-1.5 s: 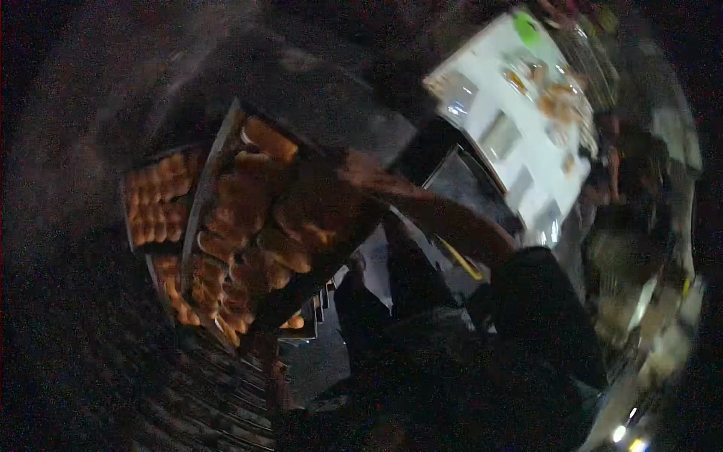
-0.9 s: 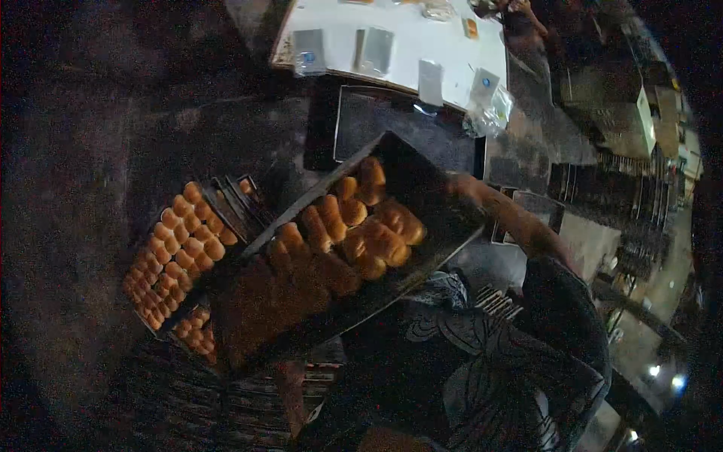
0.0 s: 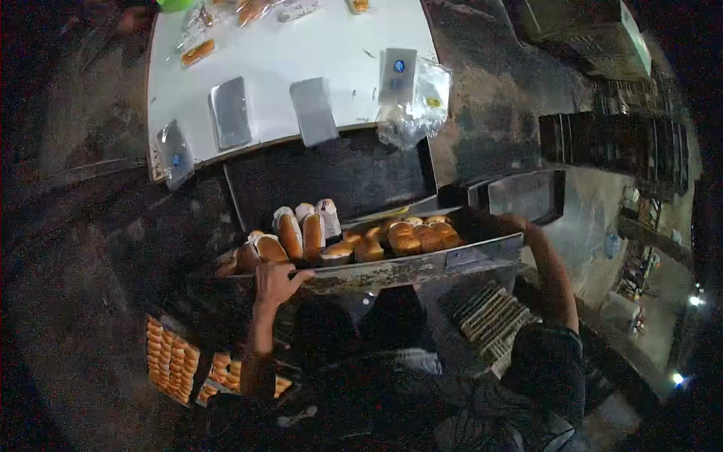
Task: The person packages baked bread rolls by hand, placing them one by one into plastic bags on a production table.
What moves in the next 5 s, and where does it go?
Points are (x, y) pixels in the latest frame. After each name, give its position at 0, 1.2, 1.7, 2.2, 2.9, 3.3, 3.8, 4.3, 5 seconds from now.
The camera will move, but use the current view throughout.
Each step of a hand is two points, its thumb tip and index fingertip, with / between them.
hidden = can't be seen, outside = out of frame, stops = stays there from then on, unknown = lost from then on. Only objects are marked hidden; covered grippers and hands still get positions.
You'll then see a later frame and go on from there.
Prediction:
metal baking tray: (361, 258) (406, 269) (489, 236) (497, 230) (519, 224) (521, 217) (509, 221) stops
stack of clear plastic bags: (313, 111) (313, 111) (313, 111) (313, 111) (313, 111) (313, 111) (313, 111) (304, 117) (307, 171)
left hand: (312, 274)/(286, 278) (444, 298)/(428, 302) (498, 275)/(496, 270) (460, 248)/(453, 238) (386, 276)/(379, 274) (344, 264)/(338, 260) (349, 266)/(344, 258) (312, 245)/(313, 239) (321, 216)/(316, 205)
right hand: (500, 228)/(492, 225) (465, 293)/(464, 288) (543, 272)/(537, 271) (514, 265)/(515, 263) (474, 238)/(480, 243) (485, 243)/(489, 248) (471, 205)/(480, 203) (307, 129)/(322, 125) (307, 193)/(306, 189)

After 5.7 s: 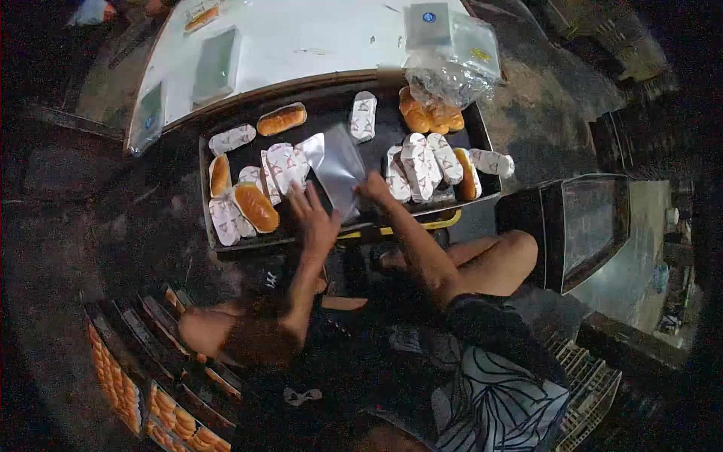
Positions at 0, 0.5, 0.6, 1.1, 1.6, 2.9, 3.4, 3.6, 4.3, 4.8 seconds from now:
bread roll in paper liner: (417, 166) (417, 166) (417, 166) (417, 166) (357, 187) hidden hidden hidden hidden hidden
bread roll in paper liner: (396, 174) (396, 174) (396, 174) (396, 174) (396, 174) (396, 174) (396, 174) (389, 172) (337, 217) (315, 57)
clear plastic bag: hidden hidden (359, 217) (335, 196) (326, 173) hidden hidden hidden hidden hidden
clear plastic bag: hidden hidden hidden hidden hidden (358, 209) (346, 192) (306, 196) (334, 199) (317, 55)
left hand: (339, 208)/(314, 182) (345, 231)/(348, 227) (357, 231)/(359, 225) (324, 188)/(334, 184) (306, 167)/(311, 159) (352, 223)/(355, 219) (332, 195)/(337, 187) (291, 190)/(299, 182) (311, 201)/(326, 188) (349, 223)/(343, 216)
right hand: (351, 184)/(361, 174) (364, 245)/(370, 242) (367, 236)/(369, 236) (370, 195)/(384, 179) (365, 191)/(368, 154) (364, 231)/(370, 226) (366, 199)/(356, 191) (388, 176)/(377, 164) (351, 216)/(357, 186) (327, 101)/(337, 68)

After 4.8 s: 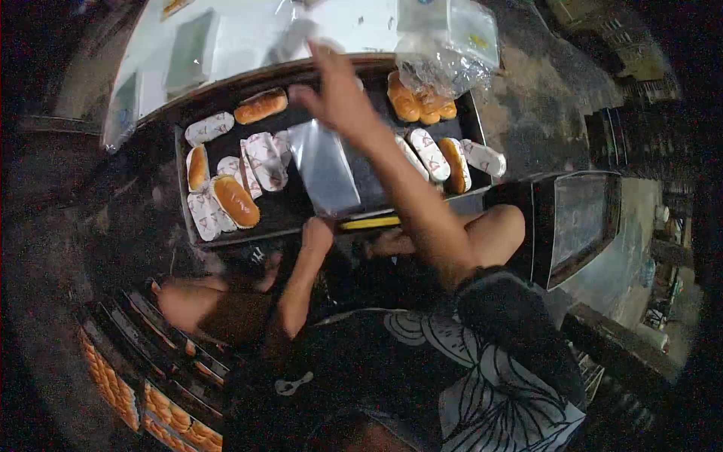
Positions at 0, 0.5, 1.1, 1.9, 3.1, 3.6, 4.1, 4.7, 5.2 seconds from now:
bread roll in paper liner: (409, 158) (409, 158) (389, 160) (331, 104) hidden hidden hidden hidden hidden
bread roll in paper liner: (429, 155) (429, 155) (429, 155) (429, 155) (411, 163) (301, 213) outside hidden hidden
bread roll in paper liner: (455, 165) (455, 165) (455, 165) (455, 165) (455, 165) (455, 165) (455, 165) (455, 165) (366, 200)
clear plastic bag: hidden (331, 181) (273, 197) (328, 104) hidden hidden hidden hidden hidden
clear plastic bag: hidden hidden hidden hidden (274, 200) (298, 209) outside hidden hidden
clear plastic bag: hidden hidden hidden hidden hidden hidden hidden (338, 205) (262, 202)
left hand: (331, 217)/(325, 210) (348, 220)/(346, 212) (254, 198)/(261, 188) (343, 211)/(334, 200) (262, 195)/(273, 186) (284, 206)/(304, 191) (320, 220)/(315, 220) (334, 197)/(343, 190) (247, 204)/(264, 188)
right hand: (305, 96)/(317, 58) (358, 193)/(350, 193) (387, 180)/(396, 153) (326, 92)/(329, 81) (413, 172)/(418, 161) (324, 233)/(330, 199) (313, 186)/(315, 161) (367, 199)/(351, 193) (371, 209)/(377, 176)

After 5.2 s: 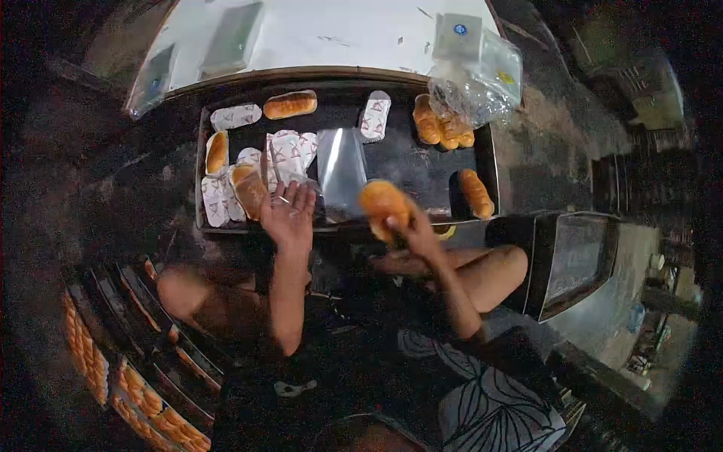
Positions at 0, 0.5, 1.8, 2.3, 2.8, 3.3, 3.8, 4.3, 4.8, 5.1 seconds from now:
bread roll in paper liner: (386, 209) (318, 211) hidden hidden hidden hidden hidden hidden hidden hidden
bread roll in paper liner: (474, 193) (474, 193) (474, 193) (350, 241) (344, 183) (363, 67) outside hidden hidden hidden
bread roll in paper liner: (375, 115) (375, 115) (375, 115) (375, 115) (375, 115) (375, 115) (375, 115) (354, 187) (301, 221) (339, 64)
clear plastic bag: (285, 194) (313, 209) hidden hidden hidden hidden hidden hidden hidden hidden
clear plastic bag: hidden hidden (316, 203) (319, 205) (338, 175) (358, 75) outside hidden hidden hidden
clear plastic bag: hidden hidden hidden hidden hidden (343, 204) (296, 209) (252, 201) (299, 221) (339, 64)
left hand: (271, 193)/(289, 182) (311, 203)/(328, 194) (311, 199)/(318, 189) (303, 209)/(307, 185) (352, 226)/(355, 219) (349, 234)/(344, 229) (280, 193)/(291, 183) (230, 199)/(244, 184) (289, 212)/(311, 204) (342, 230)/(338, 215)
right hand: (390, 218)/(399, 188) (337, 238)/(352, 201) (416, 190)/(436, 179) (351, 245)/(371, 207) (351, 163)/(357, 152) (352, 237)/(358, 228) (322, 188)/(318, 179) (364, 186)/(366, 168) (327, 243)/(332, 204) (342, 102)/(351, 79)

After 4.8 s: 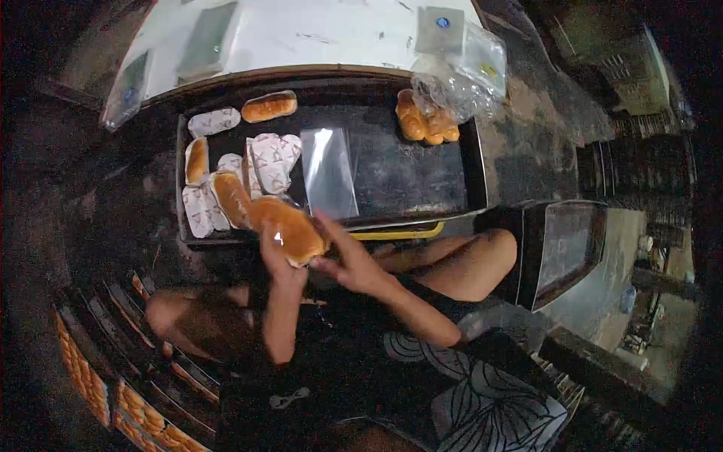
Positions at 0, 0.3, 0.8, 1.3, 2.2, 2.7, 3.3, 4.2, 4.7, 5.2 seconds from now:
bread roll in paper liner: (287, 229) (319, 63) outside outside hidden hidden hidden hidden hidden hidden
bread roll in paper liner: (409, 116) (409, 116) (409, 116) (409, 116) (378, 195) (385, 192) (301, 240) hidden hidden hidden
bread roll in paper liner: (433, 128) (433, 128) (433, 128) (433, 128) (391, 174) (407, 177) (404, 212) (404, 212) (404, 212) (325, 254)
bread roll in paper liner: (450, 130) (450, 130) (450, 130) (450, 130) (403, 155) (413, 163) (417, 155) stops
clear plastic bag: (285, 228) (319, 62) outside outside hidden hidden hidden hidden hidden hidden
clear plastic bag: hidden hidden hidden (353, 197) (300, 225) (268, 227) (297, 234) hidden hidden hidden
clear plastic bag: hidden hidden hidden hidden hidden hidden hidden (338, 221) (292, 234) (298, 229)
left hand: (274, 221)/(297, 210) (329, 234)/(324, 218) (301, 234)/(306, 229) (368, 232)/(364, 227) (281, 222)/(287, 213) (245, 230)/(262, 214) (278, 237)/(292, 216) (341, 245)/(341, 241) (271, 224)/(277, 211) (277, 229)/(289, 204)
right hand: (316, 251)/(319, 211) (325, 104)/(334, 79) (339, 272)/(346, 269) (372, 198)/(356, 191) (402, 175)/(423, 157) (400, 203)/(402, 183) (314, 260)/(329, 222) (348, 244)/(344, 236) (378, 221)/(387, 190) (336, 256)/(351, 216)

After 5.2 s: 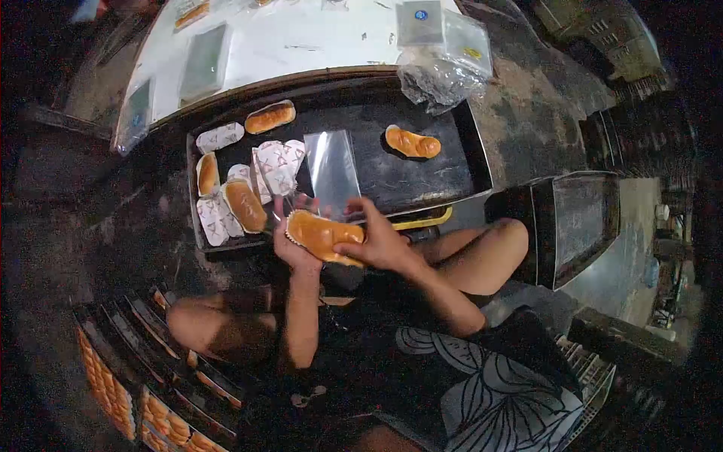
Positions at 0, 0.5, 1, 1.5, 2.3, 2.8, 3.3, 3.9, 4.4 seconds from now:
bread roll in paper liner: (327, 237) (338, 130) hidden hidden hidden hidden hidden hidden hidden
bread roll in paper liner: (412, 142) (412, 142) (412, 142) (412, 142) (292, 206) (303, 21) hidden hidden hidden
bread roll in paper liner: (276, 167) (276, 167) (276, 167) (276, 167) (276, 167) (276, 167) (276, 167) (276, 164) (265, 236)
clear plastic bag: (303, 220) (338, 130) hidden hidden hidden hidden hidden hidden hidden
clear plastic bag: hidden hidden (339, 190) (298, 200) (290, 203) (303, 21) hidden hidden hidden
clear plastic bag: hidden hidden hidden hidden hidden hidden (328, 201) (212, 248) (261, 235)
left hand: (282, 221)/(293, 198) (341, 221)/(333, 205) (340, 218)/(337, 212) (287, 191)/(295, 182) (291, 207)/(300, 195) (328, 228)/(329, 225) (325, 225)/(320, 220) (194, 257)/(197, 244) (249, 243)/(258, 220)
right hand: (340, 241)/(351, 202) (329, 129)/(333, 121) (345, 216)/(345, 205) (367, 183)/(364, 165) (323, 241)/(329, 203) (318, 173)/(322, 153) (324, 191)/(316, 191) (279, 181)/(279, 164) (280, 239)/(289, 209)

